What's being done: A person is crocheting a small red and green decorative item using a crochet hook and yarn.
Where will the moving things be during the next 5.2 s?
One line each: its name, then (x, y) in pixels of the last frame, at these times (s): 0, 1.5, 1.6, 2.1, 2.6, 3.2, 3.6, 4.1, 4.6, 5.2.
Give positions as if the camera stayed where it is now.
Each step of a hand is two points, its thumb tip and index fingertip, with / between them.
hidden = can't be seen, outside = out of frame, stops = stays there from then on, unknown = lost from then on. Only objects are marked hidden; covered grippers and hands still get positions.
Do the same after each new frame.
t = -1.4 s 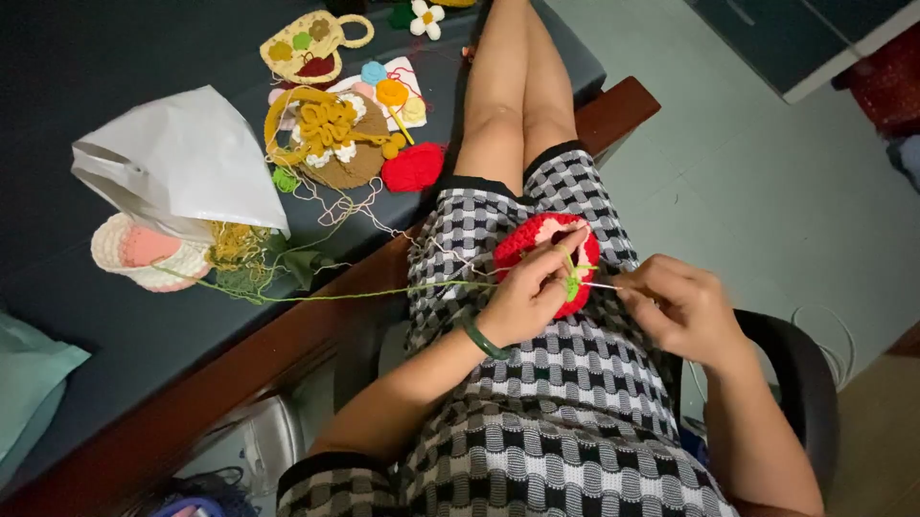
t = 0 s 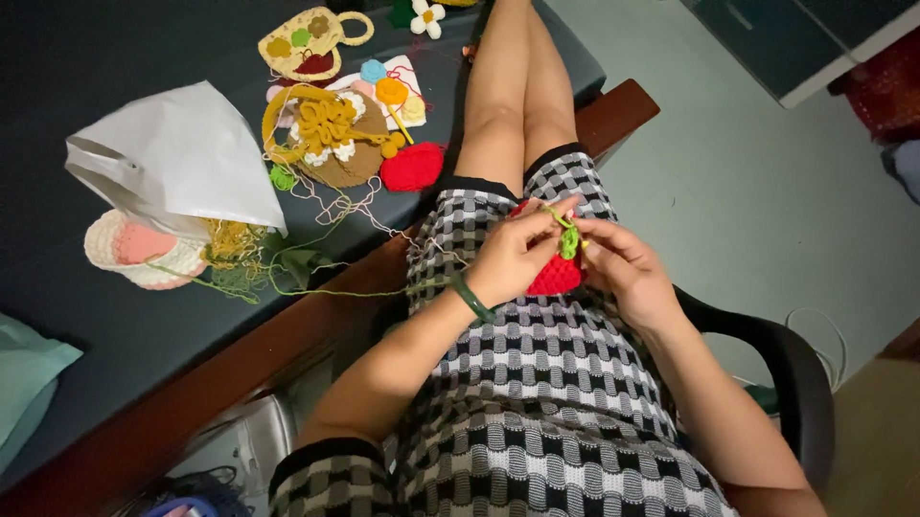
red and green crochet pouch: (551, 256) (525, 271) stops
yellow-handled crochet hook: (586, 244) (604, 271) (604, 271) (601, 270) (604, 271) (607, 276) (603, 274) (600, 277) (596, 276) (588, 276)
left hand: (557, 237)/(580, 193) (553, 273)/(575, 216) (554, 273)/(575, 217) (548, 275)/(564, 221) (552, 277)/(568, 221) (549, 279)/(566, 226) (550, 277)/(566, 226) (550, 278)/(564, 223) (545, 273)/(562, 223) (546, 270)/(553, 228)
right hand: (587, 247)/(577, 220) (619, 281)/(579, 275) (616, 283)/(577, 273) (618, 285)/(574, 269) (618, 281)/(581, 268) (616, 287)/(581, 279) (619, 281)/(583, 270) (616, 289)/(577, 273) (615, 290)/(574, 273) (601, 291)/(571, 272)

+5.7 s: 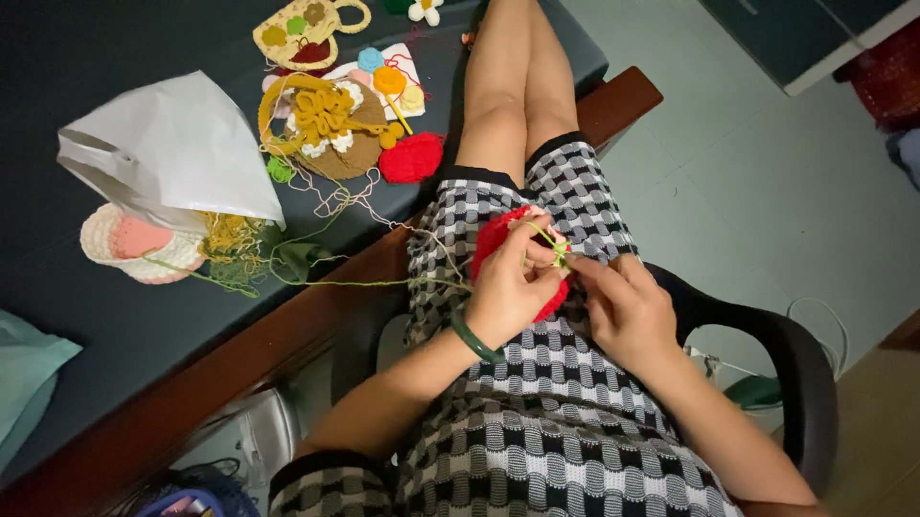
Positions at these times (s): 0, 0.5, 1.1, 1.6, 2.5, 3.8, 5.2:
left hand: (555, 272)/(542, 217) (567, 276)/(546, 222) (549, 276)/(560, 226) (554, 281)/(571, 253) (570, 279)/(577, 269) (557, 273)/(560, 221) (554, 272)/(561, 228)
right hand: (598, 287)/(572, 263) (579, 276)/(572, 259) (617, 292)/(579, 267) (607, 291)/(584, 272) (593, 282)/(582, 269) (607, 279)/(599, 272) (605, 281)/(593, 266)

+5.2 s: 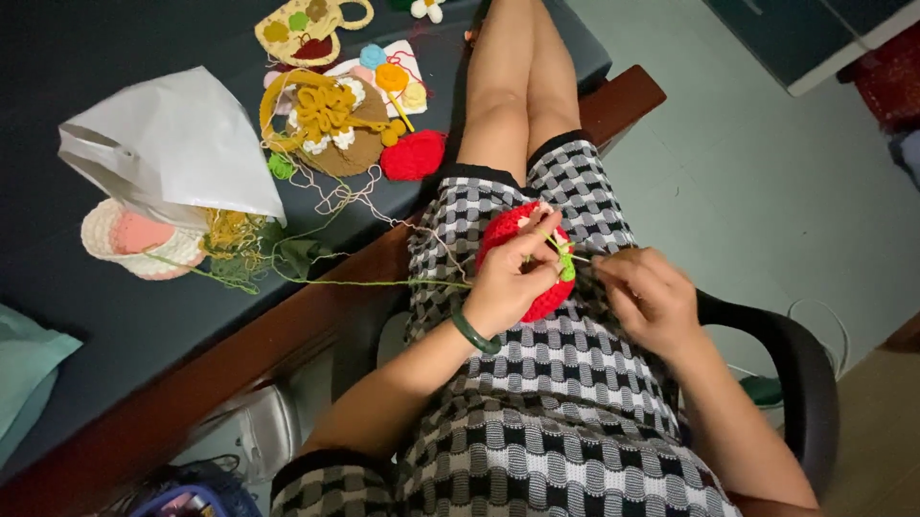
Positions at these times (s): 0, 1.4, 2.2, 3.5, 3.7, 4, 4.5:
left hand: (556, 269)/(564, 225) (560, 267)/(569, 212) (557, 274)/(579, 222) (559, 279)/(586, 235) (560, 280)/(588, 236) (559, 279)/(586, 239) (563, 282)/(582, 248)
right hand: (608, 279)/(596, 263) (592, 273)/(583, 242) (607, 274)/(584, 258) (629, 281)/(588, 276) (627, 283)/(592, 278) (623, 283)/(589, 282) (619, 288)/(587, 280)

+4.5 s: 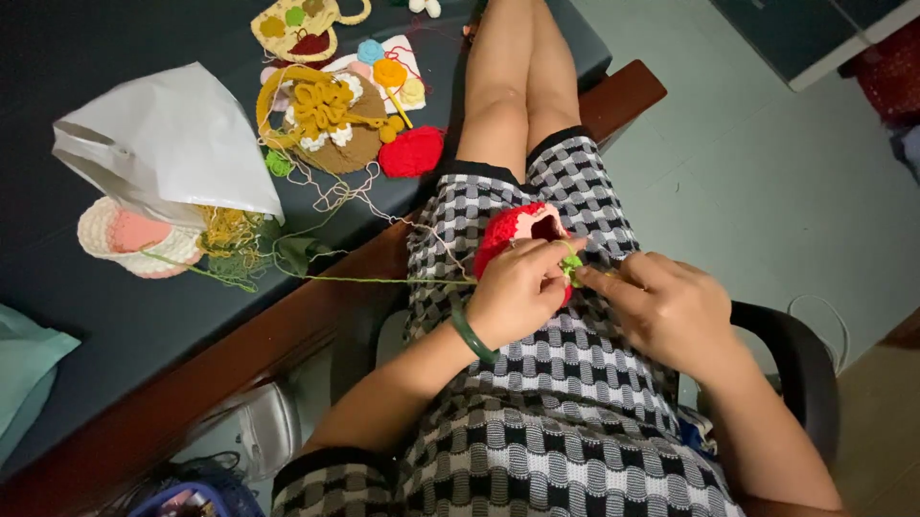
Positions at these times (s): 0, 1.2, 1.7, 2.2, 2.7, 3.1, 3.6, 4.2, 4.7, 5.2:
yellow-handled crochet hook: (607, 273) (605, 274) (605, 273) (604, 275) (582, 272) (598, 266) (605, 274) (599, 277) (595, 279) (586, 281)
left hand: (563, 281)/(582, 247) (554, 272)/(571, 237) (555, 277)/(569, 241) (552, 276)/(565, 242) (556, 264)/(560, 244) (554, 269)/(559, 229) (554, 270)/(569, 243) (576, 284)/(576, 273) (566, 285)/(564, 280) (563, 284)/(559, 276)
right hand: (620, 288)/(587, 280) (620, 292)/(585, 279) (620, 293)/(584, 279) (615, 294)/(582, 277) (584, 279)/(578, 256) (612, 277)/(587, 267) (613, 293)/(584, 277) (603, 289)/(590, 274) (595, 291)/(583, 278) (586, 293)/(573, 277)

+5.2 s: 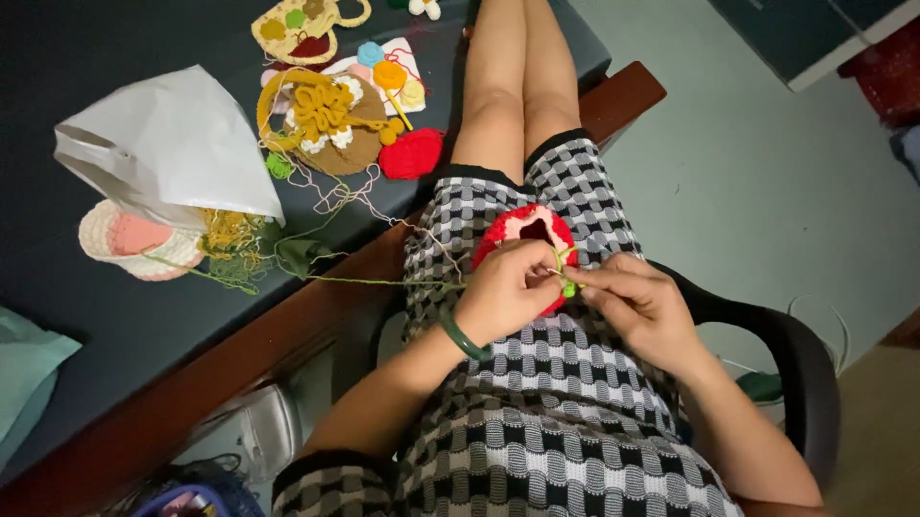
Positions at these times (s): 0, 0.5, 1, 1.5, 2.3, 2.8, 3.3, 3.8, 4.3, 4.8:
yellow-handled crochet hook: (585, 281) (580, 275) (595, 275) (606, 274) (595, 281) (594, 280) (587, 290) (598, 271) (607, 271) (606, 268)
left hand: (562, 285)/(558, 277) (569, 281)/(561, 230) (567, 280)/(570, 238) (564, 284)/(573, 242) (566, 288)/(574, 266) (564, 281)/(565, 271) (570, 270)/(572, 239) (564, 281)/(558, 220) (559, 286)/(567, 224) (556, 281)/(567, 229)
right hand: (586, 294)/(573, 278) (583, 282)/(579, 259) (590, 285)/(590, 273) (611, 276)/(607, 275) (604, 288)/(579, 270) (601, 288)/(580, 269) (588, 277)/(577, 259) (596, 281)/(594, 270) (618, 275)/(609, 276) (623, 277)/(611, 280)

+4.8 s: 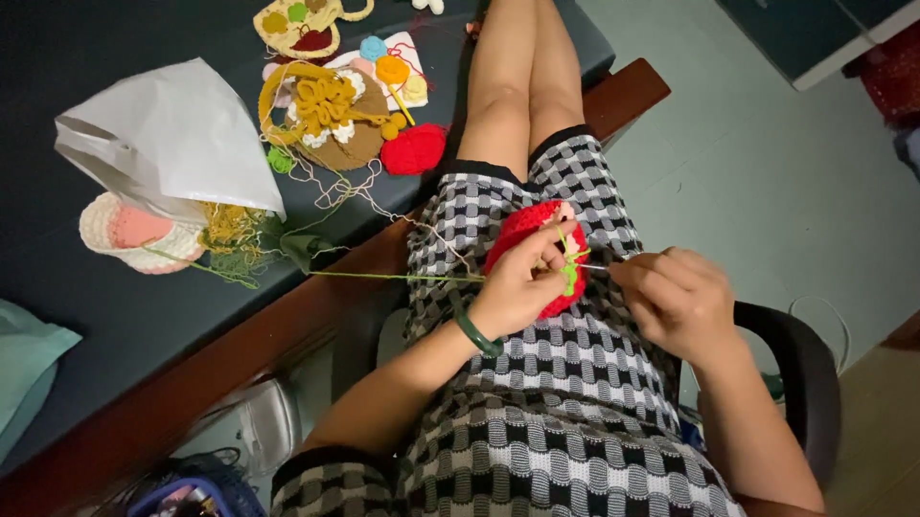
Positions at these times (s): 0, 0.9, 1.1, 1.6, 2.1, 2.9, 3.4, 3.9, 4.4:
yellow-handled crochet hook: (611, 267) (611, 270) (613, 275) (614, 281) (614, 280) (588, 275) (595, 240) (593, 249) (590, 256)
green yarn strand: (377, 274) (377, 276) (377, 276) (376, 276) (377, 278) (369, 273) (346, 267) (364, 270) (364, 270)
left hand: (560, 280)/(571, 227) (564, 281)/(575, 226) (562, 282)/(580, 232) (563, 283)/(584, 242) (570, 287)/(585, 252) (552, 272)/(588, 227) (541, 245)/(593, 196) (548, 263)/(592, 187) (528, 259)/(574, 205)
right hand: (628, 276)/(616, 279) (628, 279)/(619, 283) (634, 285)/(638, 294) (628, 290)/(623, 296) (619, 285)/(600, 269) (587, 280)/(568, 256) (609, 249)/(588, 231) (607, 261)/(588, 242) (602, 267)/(579, 244)

